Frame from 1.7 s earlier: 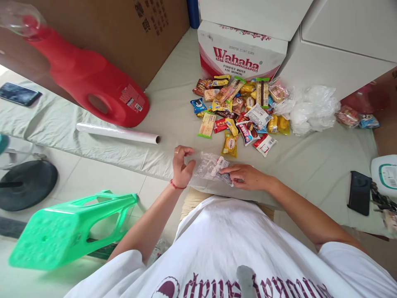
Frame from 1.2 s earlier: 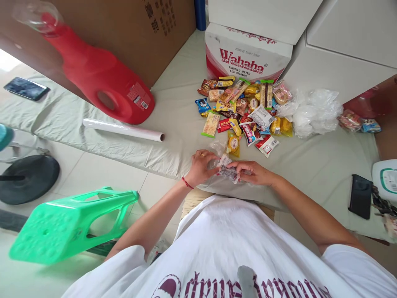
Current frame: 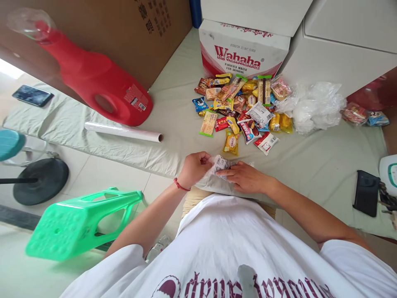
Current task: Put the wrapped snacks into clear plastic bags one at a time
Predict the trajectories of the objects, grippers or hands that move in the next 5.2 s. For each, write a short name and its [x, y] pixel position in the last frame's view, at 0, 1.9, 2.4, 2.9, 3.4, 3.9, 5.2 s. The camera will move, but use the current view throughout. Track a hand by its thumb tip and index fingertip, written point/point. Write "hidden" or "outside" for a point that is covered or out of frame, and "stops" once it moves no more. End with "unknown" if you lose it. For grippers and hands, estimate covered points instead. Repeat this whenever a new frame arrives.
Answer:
snack bundle wrapped in clear plastic: [221, 166] [362, 139] [368, 119] [374, 120] stops
clear plastic wrap sheet: hidden hidden hidden [291, 104] [270, 131] [285, 138] [264, 150]
crumpled clear plastic piece: hidden hidden hidden hidden [265, 134] [257, 122] [284, 99]
left hand: [215, 164]/[213, 164] [206, 164]/[207, 164] [207, 163]/[209, 162] [206, 165]/[209, 165] [244, 148]/[240, 149] [261, 115]/[255, 119] [267, 153]/[262, 153]
right hand: [235, 183]/[233, 185] [367, 137]/[374, 139] [382, 106]/[368, 109] [289, 107]/[288, 108] [273, 134]/[275, 137] [291, 143]/[290, 147] [270, 149]/[266, 152]

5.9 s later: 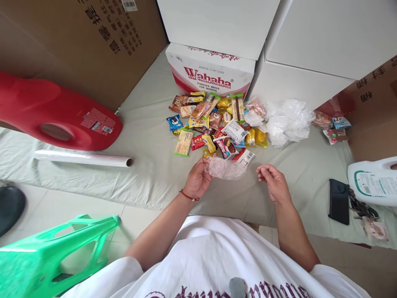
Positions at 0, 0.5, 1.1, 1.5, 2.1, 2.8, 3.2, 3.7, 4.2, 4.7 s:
clear plastic wrap sheet: [226, 169] [228, 183] [231, 177] [231, 174] [229, 179] [228, 184] [225, 178] [226, 174] [225, 168] [233, 175]
left hand: [210, 164]/[207, 164] [220, 171]/[218, 172] [218, 170]/[212, 173] [233, 170]/[232, 173] [226, 167]/[227, 174] [218, 162]/[216, 167] [213, 159]/[210, 163] [214, 166]/[212, 175] [223, 172]/[215, 176] [212, 169]/[204, 173]
right hand: [260, 169]/[257, 171] [237, 172]/[236, 177] [241, 167]/[241, 169] [236, 176]/[232, 172] [240, 170]/[239, 171] [252, 166]/[248, 170] [231, 177]/[232, 179] [236, 174]/[237, 175] [237, 184]/[235, 179] [246, 182]/[247, 186]

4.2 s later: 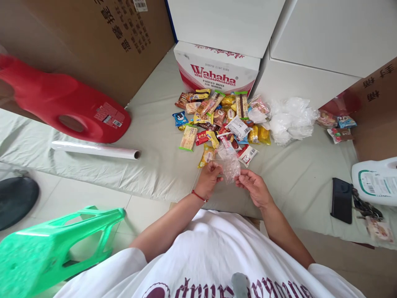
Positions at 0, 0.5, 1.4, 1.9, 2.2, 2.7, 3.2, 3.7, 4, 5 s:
clear plastic wrap sheet: [228, 162] [235, 168] [235, 170] [224, 172] [222, 171] [234, 172] [222, 172] [217, 180] [202, 182] [209, 198]
left hand: [226, 165]/[218, 170] [215, 163]/[208, 166] [218, 168]/[214, 171] [217, 176]/[212, 172] [214, 172]/[210, 175] [208, 170]/[206, 174] [214, 185]/[214, 188] [204, 172]/[198, 173] [178, 170]/[178, 174] [188, 181]/[191, 187]
right hand: [239, 178]/[237, 173] [248, 176]/[249, 180] [250, 176]/[250, 178] [234, 180]/[235, 185] [227, 184]/[228, 187] [258, 183]/[260, 187] [222, 177]/[219, 167] [212, 184]/[204, 185] [231, 198]/[222, 198] [230, 186]/[230, 187]

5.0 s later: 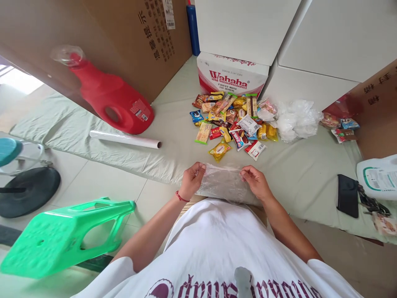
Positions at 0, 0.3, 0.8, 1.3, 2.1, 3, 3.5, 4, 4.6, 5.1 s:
clear plastic wrap sheet: [223, 182] [227, 179] [231, 177] [231, 179] [243, 186] [239, 179] [239, 179] [240, 180] [233, 176] [248, 167]
left hand: [205, 166]/[206, 173] [203, 157]/[201, 165] [206, 158]/[206, 155] [210, 165]/[200, 154] [222, 175]/[221, 163] [214, 166]/[212, 170] [217, 167]/[216, 169] [217, 168]/[217, 169] [210, 162]/[209, 162] [219, 157]/[217, 159]
right hand: [241, 172]/[241, 175] [257, 168]/[257, 171] [256, 156]/[255, 157] [270, 177]/[271, 176] [242, 171]/[245, 174] [260, 154]/[262, 160] unknown

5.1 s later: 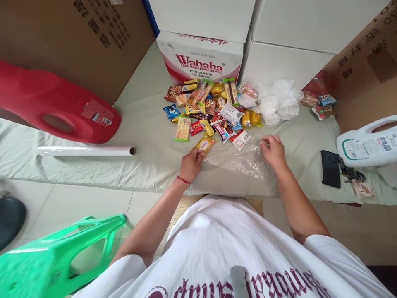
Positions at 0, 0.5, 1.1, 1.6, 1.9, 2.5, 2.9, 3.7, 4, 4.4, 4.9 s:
clear plastic wrap sheet: [236, 158] [234, 159] [236, 167] [237, 168] [238, 170] [229, 166] stops
small yellow snack packet with dark stripe: [207, 127] [207, 127] [207, 127] [207, 127] [207, 127] [207, 127] [207, 127] [207, 127] [206, 123] [217, 115] [213, 159]
white snack packet: [231, 113] [231, 113] [231, 113] [231, 113] [231, 113] [231, 113] [230, 97] hidden hidden hidden hidden
yellow cake packet: [204, 145] [204, 145] [207, 139] [201, 136] stops
left hand: [203, 153]/[202, 155] [203, 151]/[202, 154] [204, 145]/[202, 147] [211, 154]/[211, 152] [218, 163]/[220, 161] [213, 162]/[212, 151] [208, 160]/[209, 150] stops
right hand: [261, 142]/[261, 143] [242, 152]/[245, 153] [219, 194]/[216, 195] [210, 195]/[207, 194] [220, 188]/[217, 182] [256, 150]/[252, 148] [233, 106]/[228, 102] [243, 114]/[244, 114] [207, 121]/[213, 120] [219, 111]/[218, 109] [221, 167]/[216, 162]

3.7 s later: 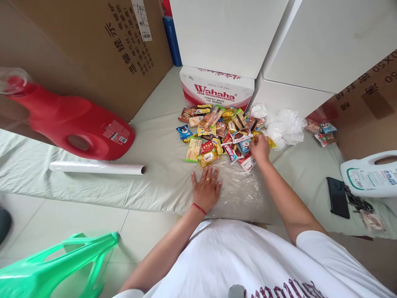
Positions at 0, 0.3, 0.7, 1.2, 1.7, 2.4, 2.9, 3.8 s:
clear plastic wrap sheet: [238, 189] [238, 189] [238, 189] [238, 189] [238, 189] [238, 189] [238, 189] [229, 193]
small yellow snack packet with dark stripe: [218, 146] [218, 146] [230, 140] [225, 184] [228, 189] stops
dark brown snack bar: hidden hidden hidden hidden [224, 143] [238, 154] [228, 182] [225, 188]
left hand: [220, 182]/[219, 169] [220, 182]/[219, 169] [221, 182]/[219, 169] [219, 181]/[218, 169] [217, 181]/[217, 169] [217, 181]/[218, 169] [215, 180]/[216, 168] [203, 185]/[207, 174]
right hand: [253, 139]/[254, 138] [219, 144]/[224, 142] [231, 136]/[230, 133] [232, 191]/[226, 186] [222, 145]/[220, 141] [241, 152]/[234, 149] [229, 190]/[226, 176] [245, 216]/[237, 202]

